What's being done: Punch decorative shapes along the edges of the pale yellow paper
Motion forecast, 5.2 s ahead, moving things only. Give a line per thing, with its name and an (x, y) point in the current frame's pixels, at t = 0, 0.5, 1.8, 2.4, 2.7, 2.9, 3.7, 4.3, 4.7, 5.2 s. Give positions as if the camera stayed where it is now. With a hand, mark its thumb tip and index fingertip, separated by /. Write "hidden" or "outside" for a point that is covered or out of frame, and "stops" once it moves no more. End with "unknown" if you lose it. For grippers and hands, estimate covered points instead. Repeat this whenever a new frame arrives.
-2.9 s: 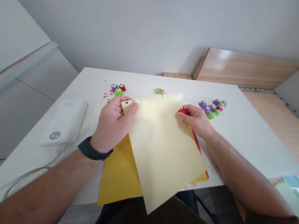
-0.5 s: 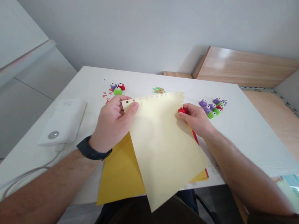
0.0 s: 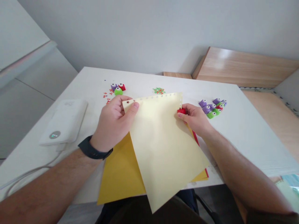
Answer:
pale yellow paper sheet: (164, 142) (162, 143) (158, 146) (157, 143) stops
red craft punch: (182, 111) (183, 111) (183, 113) (186, 112) (188, 112) (189, 112) (192, 112) stops
left hand: (140, 106)/(135, 104) (136, 104)/(132, 103) stops
right hand: (176, 115)/(176, 111) (179, 115)/(178, 109) (181, 119)/(179, 113) (183, 116)/(181, 109) (186, 114)/(183, 109) unknown

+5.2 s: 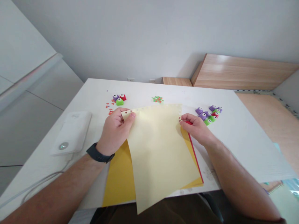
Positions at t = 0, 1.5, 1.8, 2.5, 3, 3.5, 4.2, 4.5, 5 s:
pale yellow paper sheet: (158, 151) (156, 150) (156, 148) (156, 148) (157, 149) (157, 148) (160, 143) (157, 143) (157, 142)
red craft punch: (189, 123) (189, 120) (186, 117) (185, 118) (187, 118) (188, 120) (187, 126) (188, 120) (184, 117)
left hand: (136, 115)/(133, 115) (133, 115)/(131, 115) (132, 114)/(129, 114) (132, 113)/(130, 113) (134, 114)/(131, 113) (134, 114)/(132, 113) (139, 116)/(141, 114) stops
right hand: (180, 123)/(180, 122) (182, 118)/(180, 119) (181, 115)/(177, 113) (177, 117)/(175, 118) (177, 116)/(177, 119) (178, 118)/(178, 120) (180, 115)/(182, 118) (186, 115)/(183, 114) (184, 115)/(183, 113)

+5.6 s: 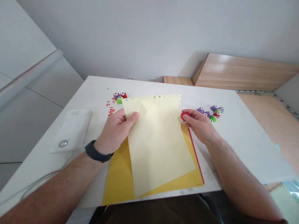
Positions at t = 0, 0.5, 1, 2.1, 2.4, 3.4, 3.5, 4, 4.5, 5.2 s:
red craft punch: (185, 116) (185, 115) (185, 116) (182, 118) (179, 122) (181, 119) (181, 118) (180, 119) stops
left hand: (140, 114)/(142, 112) (141, 115)/(141, 112) (141, 114)/(142, 112) (141, 114)/(143, 112) (142, 114)/(143, 112) (142, 117)/(143, 115) (142, 116)/(144, 114) (143, 116)/(144, 113) (145, 118)/(147, 114) (145, 118)/(146, 110)
right hand: (184, 116)/(183, 112) (185, 115)/(183, 112) (185, 115)/(184, 112) (180, 121)/(180, 115) (179, 121)/(179, 118) (177, 123)/(179, 118) stops

